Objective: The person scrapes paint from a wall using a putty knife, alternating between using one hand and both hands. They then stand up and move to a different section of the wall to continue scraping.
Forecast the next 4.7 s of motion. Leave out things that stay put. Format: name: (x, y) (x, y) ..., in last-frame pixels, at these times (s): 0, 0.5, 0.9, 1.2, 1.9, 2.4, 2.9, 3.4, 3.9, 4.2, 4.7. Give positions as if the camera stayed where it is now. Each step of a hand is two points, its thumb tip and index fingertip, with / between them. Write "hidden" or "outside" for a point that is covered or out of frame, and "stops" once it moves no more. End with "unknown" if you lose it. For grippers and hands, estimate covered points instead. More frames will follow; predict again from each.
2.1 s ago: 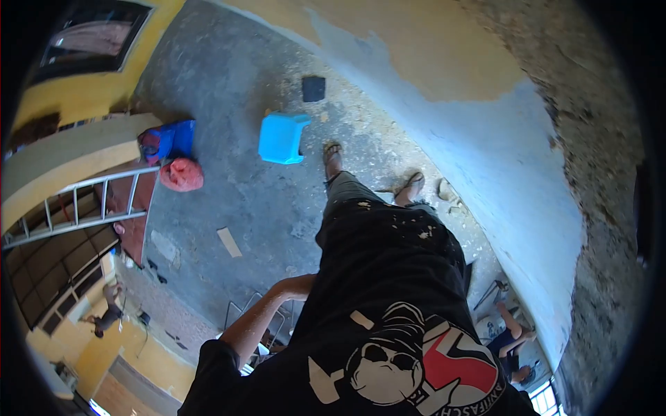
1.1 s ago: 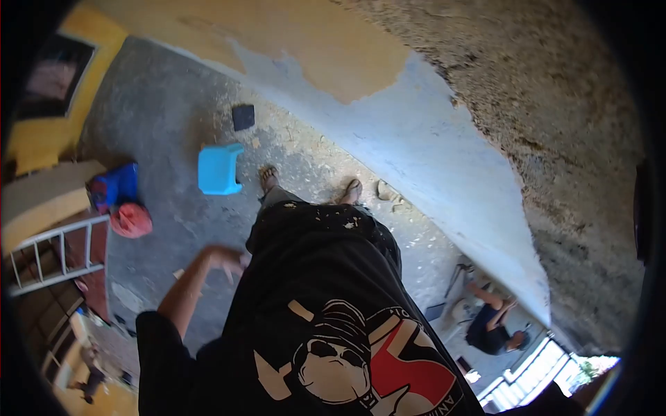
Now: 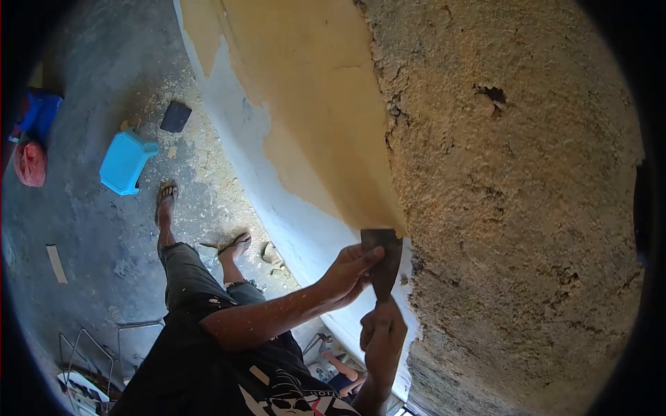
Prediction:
metal putty knife: (382, 270) (374, 243) (369, 225) (364, 201) (335, 208) (384, 278) (373, 272) (362, 252) (362, 256) (360, 259) (367, 258)
yellow paint flake: hidden (376, 226) (366, 224) (364, 199) (336, 210) (379, 277) (368, 271) (359, 252) (358, 256) (356, 257) (364, 257)
left hand: (376, 251)/(385, 257) (363, 216)/(378, 226) (359, 201)/(369, 209) (353, 169)/(366, 180) (326, 183)/(341, 199) (376, 256)/(388, 261) (367, 249)/(379, 256) (358, 238)/(369, 244) stops
right hand: (386, 307)/(368, 309) (376, 282)/(365, 270) (365, 266)/(357, 248) (366, 244)/(348, 231) (339, 257)/(331, 240) (382, 310)/(373, 297) (370, 308)/(369, 286) (361, 296)/(360, 276) (355, 296)/(351, 281) (353, 299)/(346, 286) (360, 299)/(359, 279)

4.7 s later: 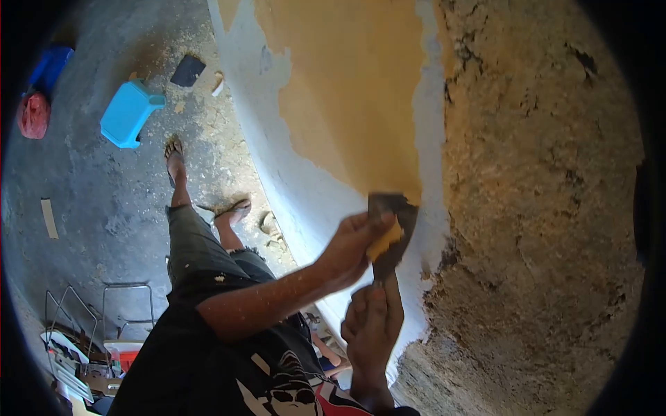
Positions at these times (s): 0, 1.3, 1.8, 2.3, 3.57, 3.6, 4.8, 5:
metal putty knife: (389, 241) (378, 98) (369, 2) outside outside outside (386, 268) (385, 259)
yellow paint flake: (386, 239) (379, 102) (370, 16) outside outside outside (382, 260) (383, 252)
left hand: (383, 217)/(395, 229) (375, 74)/(391, 99) outside/(383, 2) outside unknown
right hand: (375, 291)/(374, 266) (365, 162)/(348, 142) (361, 34)/(342, 25) (334, 24)/(308, 22) outside outside (373, 305)/(376, 275) (376, 307)/(381, 273)

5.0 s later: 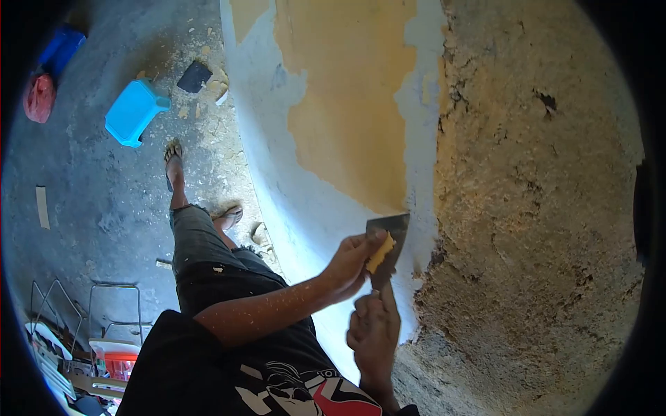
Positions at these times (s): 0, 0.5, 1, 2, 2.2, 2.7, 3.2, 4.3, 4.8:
metal putty knife: (383, 258) (375, 229) (378, 174) (360, 39) outside (379, 261) (374, 223) (383, 241) (400, 272)
yellow paint flake: (381, 253) (374, 223) (371, 173) (359, 46) (332, 2) (375, 257) (370, 221) (367, 243) hidden
left hand: (381, 230)/(390, 245) (375, 206)/(385, 219) (369, 155)/(384, 166) (349, 10)/(365, 34) outside/(343, 18) (376, 237)/(383, 255) (368, 209)/(377, 230) (364, 222)/(384, 238) (397, 273)/(401, 255)
right hand: (376, 298)/(379, 271) (372, 272)/(372, 245) (369, 227)/(367, 199) (357, 43)/(345, 37) (324, 14)/(309, 16) (371, 297)/(370, 276) (370, 273)/(365, 252) (380, 343)/(426, 280) (440, 357)/(420, 339)

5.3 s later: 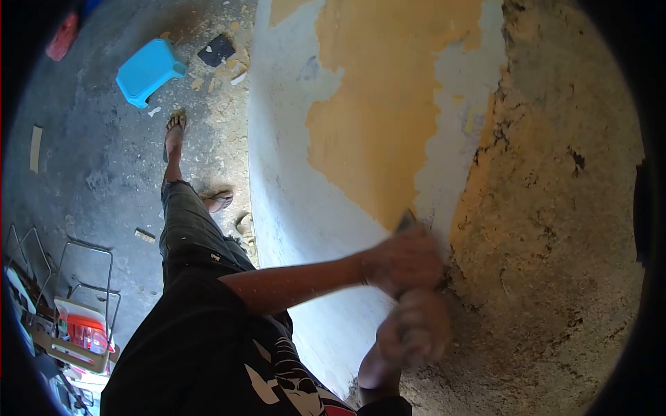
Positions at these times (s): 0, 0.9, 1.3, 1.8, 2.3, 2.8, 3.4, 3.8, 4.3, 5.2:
metal putty knife: (410, 248) (411, 256) (408, 268) (399, 260) (393, 256) (349, 277) (357, 263) (363, 250) (351, 255) (356, 250)
left hand: (428, 292)/(420, 284) (419, 303)/(407, 288) (413, 309)/(402, 297) (402, 301)/(394, 290) (395, 295)/(392, 280) (349, 300)/(352, 297) (323, 224)/(324, 237) (363, 234)/(370, 243) (356, 237)/(357, 251) (364, 227)/(365, 245)
right hand: (425, 344)/(404, 336) (378, 362)/(377, 350) (386, 366)/(379, 359) (387, 356)/(377, 348) (376, 338)/(365, 332) (334, 319)/(338, 303) (345, 299)/(327, 300) (351, 289)/(332, 296) (331, 286)/(315, 290) (339, 284)/(323, 290)

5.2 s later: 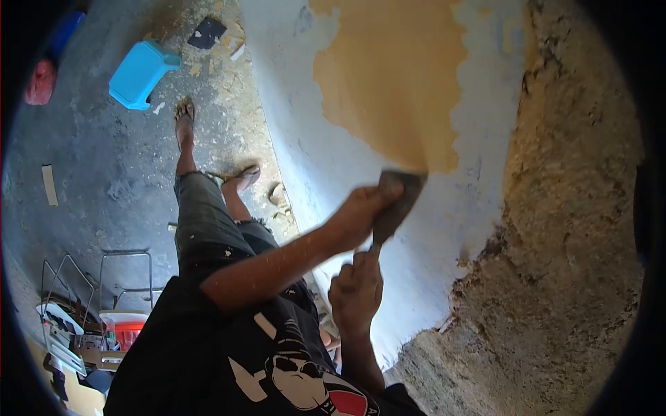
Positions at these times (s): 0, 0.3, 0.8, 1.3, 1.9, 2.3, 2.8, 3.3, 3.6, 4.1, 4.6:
metal putty knife: (391, 212) (402, 223) (407, 220) (414, 222) (430, 211) (426, 217) (419, 215) (412, 178) (414, 207) (413, 190) (449, 215)
left hand: (397, 184)/(402, 205) (408, 188)/(413, 208) (410, 180)/(417, 198) (414, 185)/(421, 200) (428, 183)/(435, 200) (426, 183)/(434, 204) (419, 181)/(425, 212) (410, 158)/(420, 187) (417, 171)/(422, 204) (413, 154)/(421, 186) (431, 173)/(455, 198)
right hand: (376, 256)/(358, 264) (384, 263)/(365, 274) (393, 258)/(377, 275) (403, 262)/(383, 280) (411, 265)/(391, 279) (422, 264)/(401, 283) (407, 267)/(390, 284) (411, 243)/(396, 265) (394, 261)/(380, 274) (411, 245)/(389, 261) (420, 316)/(450, 271)

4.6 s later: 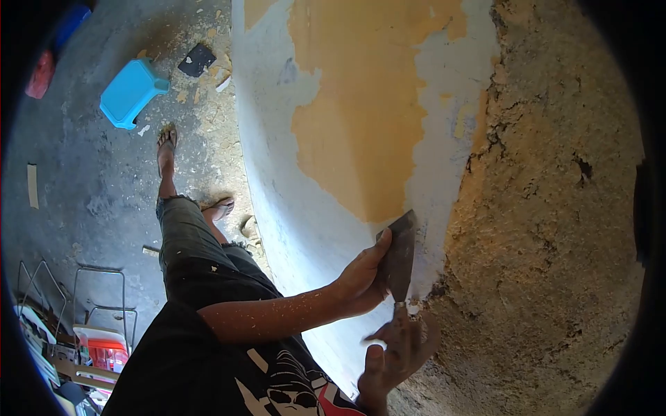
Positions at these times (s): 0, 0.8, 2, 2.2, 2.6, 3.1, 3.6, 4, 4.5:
metal putty knife: (400, 264) (399, 236) (380, 230) (368, 221) (380, 242) (382, 244) (310, 266) (274, 290) (249, 290)
left hand: (385, 230)/(406, 249) (413, 294)/(414, 284) (390, 286)/(394, 274) (387, 273)/(390, 264) (380, 300)/(383, 287) (380, 301)/(383, 285) (326, 297)/(313, 287) (299, 323)/(288, 320) (184, 280)/(187, 272)
right hand: (372, 344)/(399, 309) (443, 348)/(408, 345) (377, 312)/(376, 331) (368, 293)/(366, 316) (379, 331)/(374, 341) (376, 348)/(367, 344) (302, 347)/(311, 335) (280, 335)/(287, 318) (234, 308)/(222, 302)

